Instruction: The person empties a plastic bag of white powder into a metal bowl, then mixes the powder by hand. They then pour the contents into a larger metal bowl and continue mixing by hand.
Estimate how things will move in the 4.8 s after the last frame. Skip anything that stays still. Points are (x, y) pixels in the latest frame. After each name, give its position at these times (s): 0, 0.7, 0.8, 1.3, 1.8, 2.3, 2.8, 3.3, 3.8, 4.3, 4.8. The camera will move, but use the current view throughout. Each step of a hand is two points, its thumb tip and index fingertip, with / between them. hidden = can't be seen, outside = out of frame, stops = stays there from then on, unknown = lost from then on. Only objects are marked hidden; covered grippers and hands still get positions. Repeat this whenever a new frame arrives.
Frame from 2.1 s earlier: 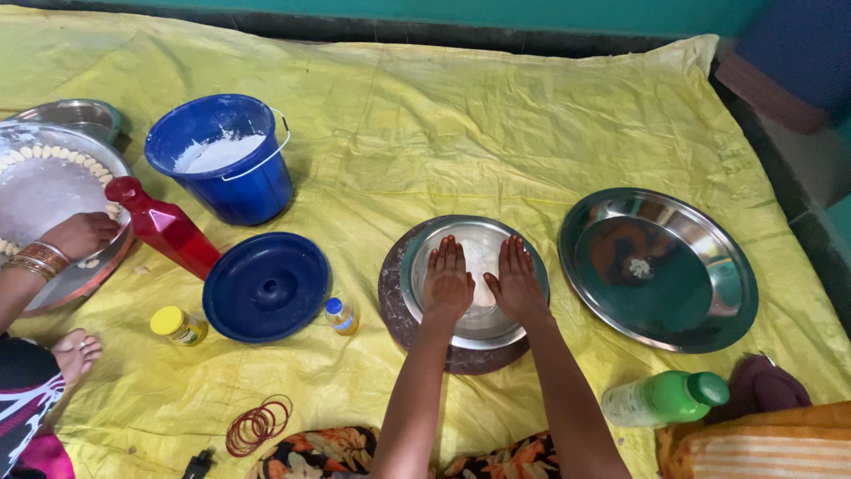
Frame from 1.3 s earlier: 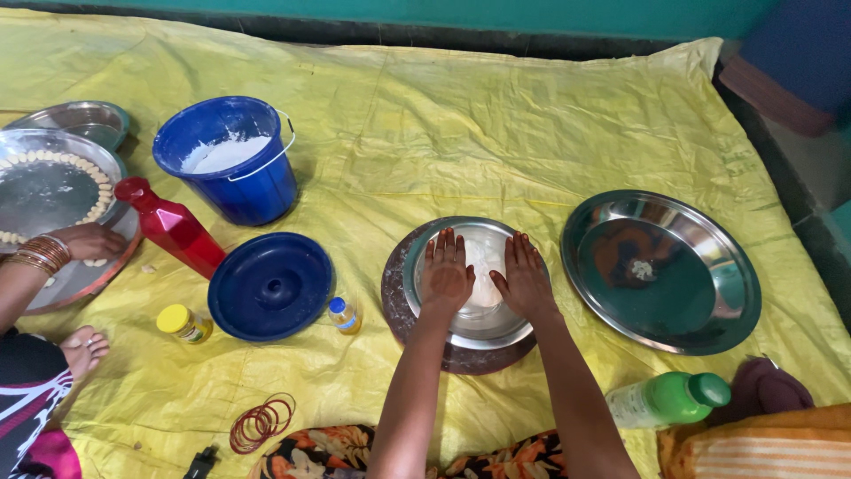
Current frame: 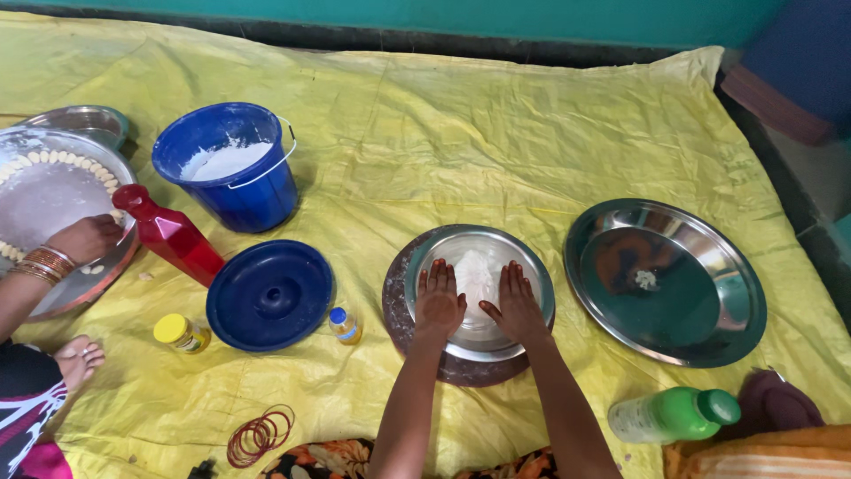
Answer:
clear plastic bag of white powder: (476, 282) (479, 284) (480, 284) (479, 283) (480, 280) (480, 285) (479, 281) (476, 280) (484, 303) stops
left hand: (463, 294)/(447, 265) (466, 288)/(459, 260) (466, 285)/(460, 255) (464, 284)/(453, 254) (466, 286)/(462, 256) (465, 274)/(468, 267) (463, 279)/(465, 275) (459, 285)/(461, 280) (482, 293)/(480, 289) (485, 287)/(488, 285) (485, 297)/(483, 291)
right hand: (480, 301)/(507, 267) (478, 296)/(505, 261) (479, 294)/(505, 260) (484, 293)/(508, 260) (485, 287)/(492, 266) (491, 274)/(488, 269) (492, 277)/(494, 274) (492, 280)/(498, 276) (495, 295)/(498, 290) stops

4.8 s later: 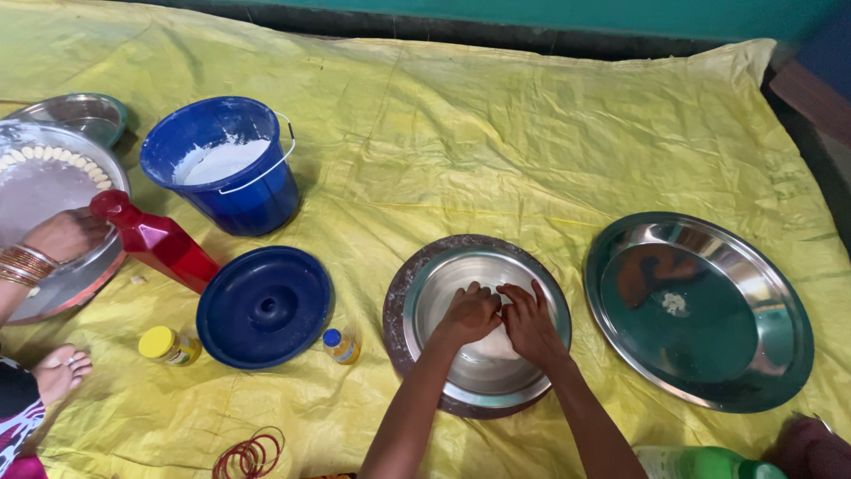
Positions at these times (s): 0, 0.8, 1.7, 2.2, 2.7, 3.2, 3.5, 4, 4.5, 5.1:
left hand: (495, 320)/(493, 313) (483, 313)/(486, 312) (476, 311)/(483, 292) (465, 292)/(450, 276) (500, 326)/(484, 317) (483, 315)/(478, 315) (469, 322)/(466, 318) (482, 314)/(484, 302) (484, 317)/(474, 303) (474, 303)/(479, 296)
right hand: (506, 318)/(507, 312) (489, 319)/(492, 312) (501, 315)/(511, 287) (533, 293)/(532, 287) (507, 314)/(494, 294) (508, 306)/(507, 302) (523, 300)/(526, 291) (517, 303)/(517, 295) (529, 284)/(531, 283) (510, 292)/(512, 285)

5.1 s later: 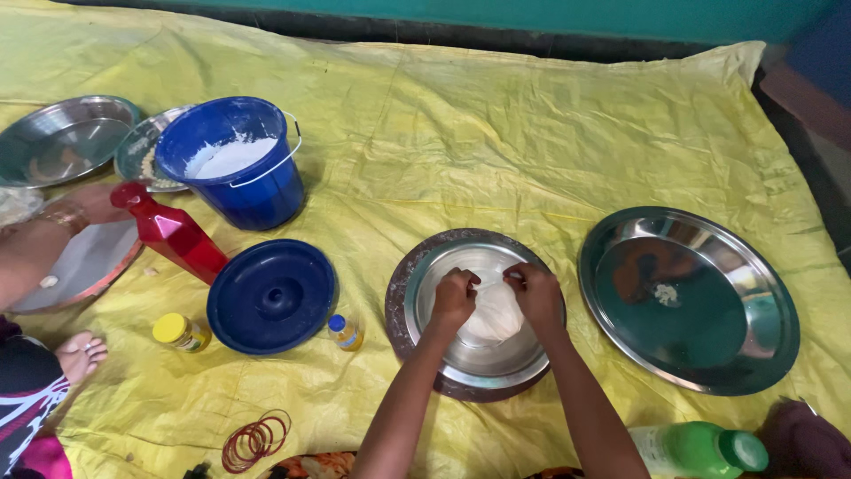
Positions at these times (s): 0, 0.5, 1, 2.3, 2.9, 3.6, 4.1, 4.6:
left hand: (471, 290)/(477, 282) (456, 284)/(467, 279) (484, 291)/(462, 300) (470, 309)/(461, 283) (474, 287)/(457, 261) (577, 334)/(557, 254) (468, 238)/(478, 235) (493, 263)/(497, 252)
right hand: (506, 277)/(508, 271) (517, 286)/(508, 275) (519, 289)/(520, 285) (535, 282)/(519, 252) (531, 283)/(529, 258) (511, 271)/(526, 225) (489, 304)/(495, 225) (525, 323)/(544, 274)

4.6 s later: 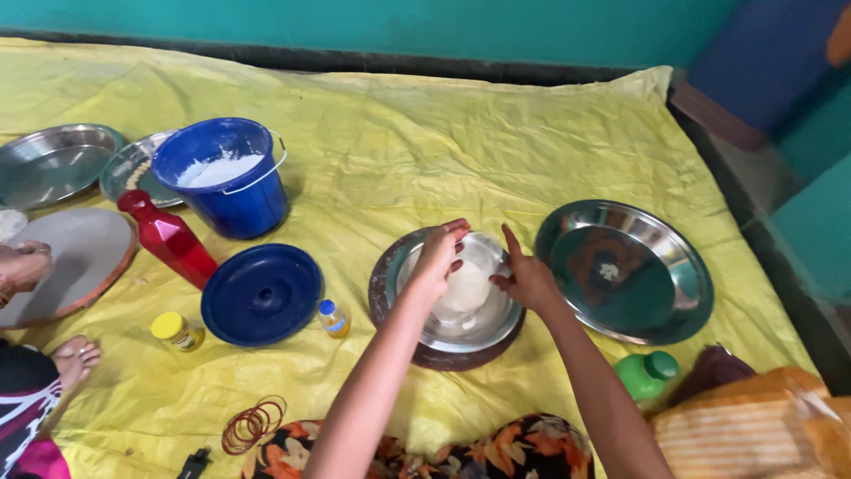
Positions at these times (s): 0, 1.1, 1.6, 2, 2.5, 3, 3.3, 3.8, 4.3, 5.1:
steel mixing bowl: (457, 291) (475, 313) (442, 307) (450, 288) (455, 295) stops
round dark stone rolling board: (448, 298) (448, 298) (448, 298) (448, 298) (448, 298) (445, 292) (452, 293) (451, 291) (445, 288) (483, 333)
left hand: (463, 231)/(466, 224) (404, 216)/(406, 224) (410, 213)/(419, 218) (407, 216)/(413, 209) (418, 241)/(412, 241) (400, 252)/(384, 269) (381, 256)/(391, 281) (370, 259)/(391, 267) (357, 254)/(377, 266) (413, 309)/(400, 297)
right hand: (491, 283)/(505, 243) (519, 278)/(524, 252) (496, 265)/(488, 252) (486, 261)/(481, 242) (537, 280)/(550, 273) (523, 331)/(527, 329) (527, 321)/(524, 318) (528, 317)/(522, 313) (521, 319)/(511, 313) (570, 366)/(564, 359)

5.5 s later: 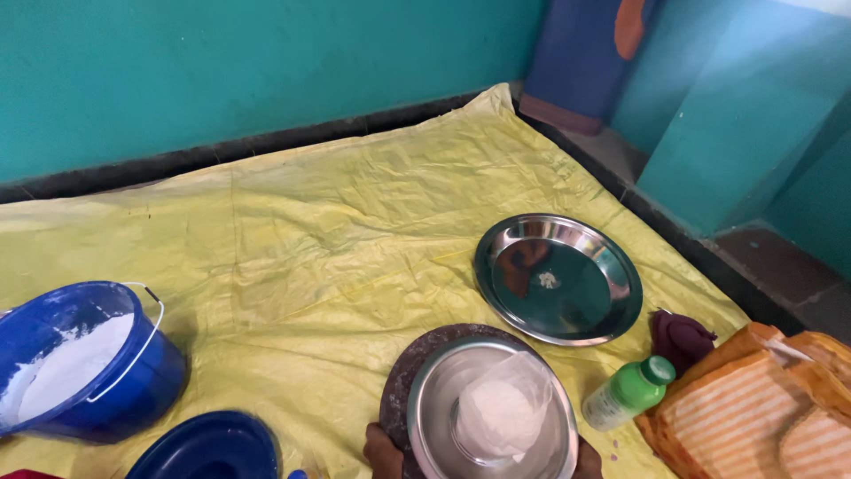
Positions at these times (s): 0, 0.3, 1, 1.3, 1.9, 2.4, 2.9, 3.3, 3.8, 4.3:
clear plastic bag of white powder: (504, 408) (504, 408) (504, 408) (504, 408) (492, 413) (493, 423) (496, 443) (506, 465) (511, 462) (492, 456)
steel mixing bowl: (492, 416) (492, 416) (485, 449) (490, 441) (490, 434) stops
round dark stone rolling board: (476, 414) (475, 432) stops
left hand: (387, 428)/(378, 418) (384, 395)/(366, 403) (439, 437)/(436, 420) (443, 450)/(441, 432) (459, 451)/(449, 414) outside/(453, 417) outside/(475, 417) outside/(499, 475) (499, 470)/(497, 471) (481, 436)/(485, 459)
right hand: (557, 414)/(551, 404) (581, 438)/(582, 422) (557, 455)/(556, 433) (555, 431)/(556, 412) (514, 419)/(524, 398) (514, 396)/(511, 402) (509, 399)/(504, 402) (490, 380)/(497, 380) (481, 411)/(487, 392) outside/(483, 444)

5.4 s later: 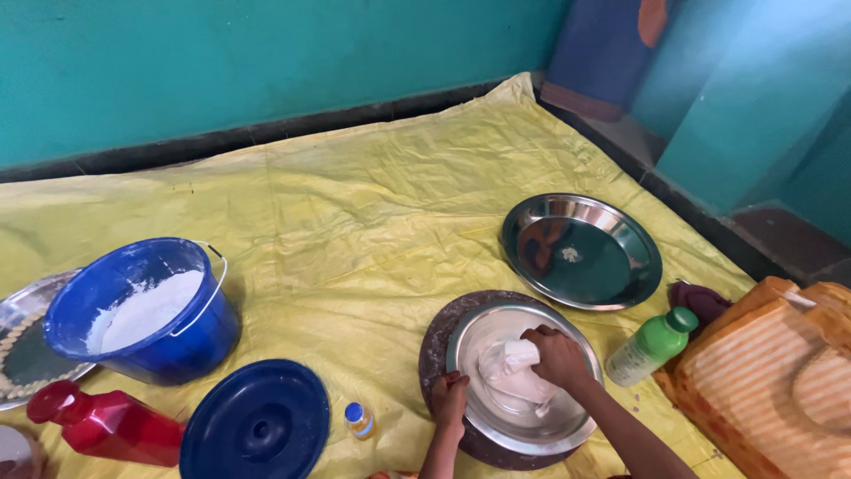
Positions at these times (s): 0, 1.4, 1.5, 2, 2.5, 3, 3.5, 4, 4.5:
clear plastic bag of white powder: (516, 371) (525, 373) (524, 371) (523, 372) (525, 375) (522, 381) stops
left hand: (466, 376)/(460, 373) (497, 398)/(490, 384) (493, 393)/(487, 380) (481, 383)/(492, 376) (476, 382)/(484, 371) (490, 390)/(480, 378) (460, 397)/(455, 387) stops
right hand: (532, 359)/(523, 339) (543, 355)/(536, 336) (542, 356)/(536, 335) (531, 351)/(539, 329) (537, 346)/(542, 337) (535, 354)/(539, 345) (535, 355)/(548, 331) (562, 330)/(570, 318) (546, 359)/(554, 333)

